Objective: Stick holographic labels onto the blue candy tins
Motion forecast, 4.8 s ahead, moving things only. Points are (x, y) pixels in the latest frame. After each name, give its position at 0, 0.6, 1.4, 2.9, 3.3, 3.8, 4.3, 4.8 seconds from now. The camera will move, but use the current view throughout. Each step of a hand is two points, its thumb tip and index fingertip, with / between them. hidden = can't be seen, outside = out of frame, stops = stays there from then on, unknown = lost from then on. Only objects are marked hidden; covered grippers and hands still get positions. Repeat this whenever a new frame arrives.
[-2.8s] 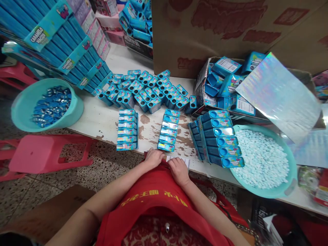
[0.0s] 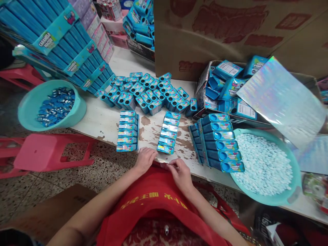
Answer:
strip of holographic labels: (165, 161) (168, 167) (168, 167) (168, 167) (168, 169) (177, 168) (181, 164) (179, 166)
small holographic label: (162, 161) (168, 116) (172, 114) hidden hidden hidden hidden hidden
left hand: (157, 154)/(159, 155) (163, 115)/(164, 114) (168, 115)/(166, 113) (153, 129)/(156, 127) (155, 161)/(155, 163) (165, 161)/(164, 163) (169, 156)/(167, 161) (167, 157)/(167, 160)
right hand: (169, 163)/(169, 166) (174, 117)/(175, 118) (179, 116)/(181, 114) (190, 144)/(188, 135) (178, 166)/(177, 169) (190, 165)/(190, 168) (174, 168)/(171, 158) (176, 172)/(174, 173)

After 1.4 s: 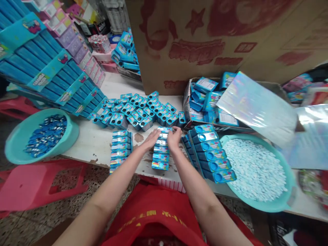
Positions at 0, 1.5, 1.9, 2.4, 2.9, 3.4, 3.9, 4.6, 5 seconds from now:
strip of holographic labels: (165, 184) (165, 184) (167, 187) (175, 185) (179, 180) (176, 183) (172, 193) stops
small holographic label: hidden hidden hidden hidden hidden hidden (160, 182) (156, 164) (160, 164)
left hand: (160, 131)/(158, 128) (146, 148)/(149, 145) (153, 180)/(152, 182) (162, 178)/(162, 181) (166, 173)/(165, 177) (164, 174)/(164, 177) (155, 181)/(153, 183) (148, 163)/(149, 163) (151, 164)/(152, 163)
right hand: (170, 130)/(172, 128) (182, 159)/(181, 149) (176, 183)/(175, 186) (188, 180)/(189, 183) (172, 185)/(168, 175) (173, 190)/(171, 192) (167, 182)/(169, 181) (163, 166)/(164, 166) (167, 165)/(176, 161)

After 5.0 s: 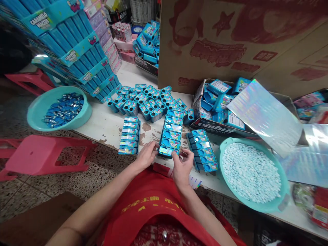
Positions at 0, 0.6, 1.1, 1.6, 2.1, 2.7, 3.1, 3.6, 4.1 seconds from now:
strip of holographic labels: (174, 175) (175, 173) (178, 171) (175, 174) (174, 173) (174, 173) (174, 173) (179, 170) (177, 174)
small holographic label: hidden hidden hidden hidden (166, 147) (165, 140) stops
left hand: (158, 149)/(158, 148) (161, 171)/(162, 164) (163, 163)/(162, 167) (161, 163)/(163, 163) (160, 149)/(163, 148) (159, 142)/(160, 135) (158, 165)/(159, 162) (161, 160)/(161, 164) (160, 165)/(163, 164)
right hand: (174, 151)/(182, 149) (182, 163)/(184, 159) (170, 174)/(164, 166) (171, 177)/(170, 181) (174, 150)/(175, 151) (172, 140)/(181, 139) (183, 159)/(183, 161) (166, 173)/(163, 167) (172, 171)/(174, 174)

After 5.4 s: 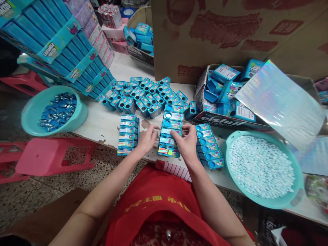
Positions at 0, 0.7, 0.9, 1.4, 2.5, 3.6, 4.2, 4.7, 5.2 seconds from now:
strip of holographic labels: (176, 170) (181, 171) (181, 169) (180, 169) (179, 172) (179, 172) (183, 171) stops
small holographic label: hidden hidden hidden hidden (176, 153) (169, 121) stops
left hand: (157, 131)/(159, 128) (158, 160)/(158, 164) (158, 158)/(158, 162) (158, 157)/(159, 160) (173, 153)/(171, 149) (155, 136)/(164, 126) (157, 158)/(157, 162) stops
right hand: (173, 130)/(182, 127) (165, 168)/(165, 161) (163, 168)/(160, 159) (164, 168)/(163, 170) (184, 153)/(186, 156) (177, 119)/(182, 117) (160, 164)/(159, 157) (161, 165)/(160, 163) (161, 166)/(158, 162)

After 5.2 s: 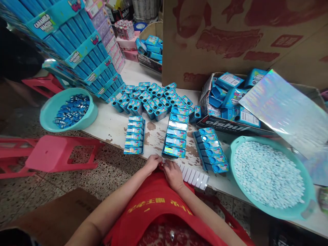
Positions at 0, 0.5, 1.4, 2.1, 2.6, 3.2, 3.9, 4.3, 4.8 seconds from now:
strip of holographic labels: (187, 174) (182, 172) (182, 172) (183, 172) (184, 181) (179, 196) (195, 194) (184, 188) (184, 178)
small holographic label: hidden (165, 165) (176, 115) stops
left hand: (163, 158)/(162, 162) (159, 161)/(161, 157) (169, 113)/(171, 113) (160, 161)/(158, 162) (158, 174)/(159, 178) (180, 183)/(181, 175) (201, 186)/(203, 182) (191, 177)/(192, 177) (187, 175)/(187, 173)
right hand: (165, 168)/(162, 164) (172, 171)/(174, 175) (180, 115)/(184, 116) (200, 172)/(204, 171) (204, 193)/(205, 192) (207, 212)/(201, 210) (212, 188)/(210, 185) (205, 183)/(202, 179) (205, 173)/(203, 178)

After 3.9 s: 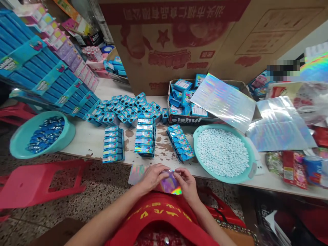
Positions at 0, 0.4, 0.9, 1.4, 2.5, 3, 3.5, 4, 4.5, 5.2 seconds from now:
strip of holographic labels: (158, 180) (150, 179) (153, 172) (167, 167) (160, 165) (161, 162) (161, 162) (168, 163) stops
left hand: (168, 175)/(171, 172) (161, 170)/(163, 170) (160, 170)/(160, 169) (162, 163)/(160, 168) (147, 167)/(145, 175) (135, 148)/(145, 148) (138, 157)/(142, 158) (178, 160)/(179, 160) (178, 156)/(179, 160) (184, 156)/(182, 160)
right hand: (174, 174)/(175, 172) (170, 171)/(170, 169) (170, 164)/(172, 169) (183, 157)/(184, 161) (163, 162)/(164, 165) (153, 136)/(148, 143) (156, 137)/(156, 138) (185, 149)/(183, 149) (188, 156)/(186, 156) (191, 161)/(185, 153)

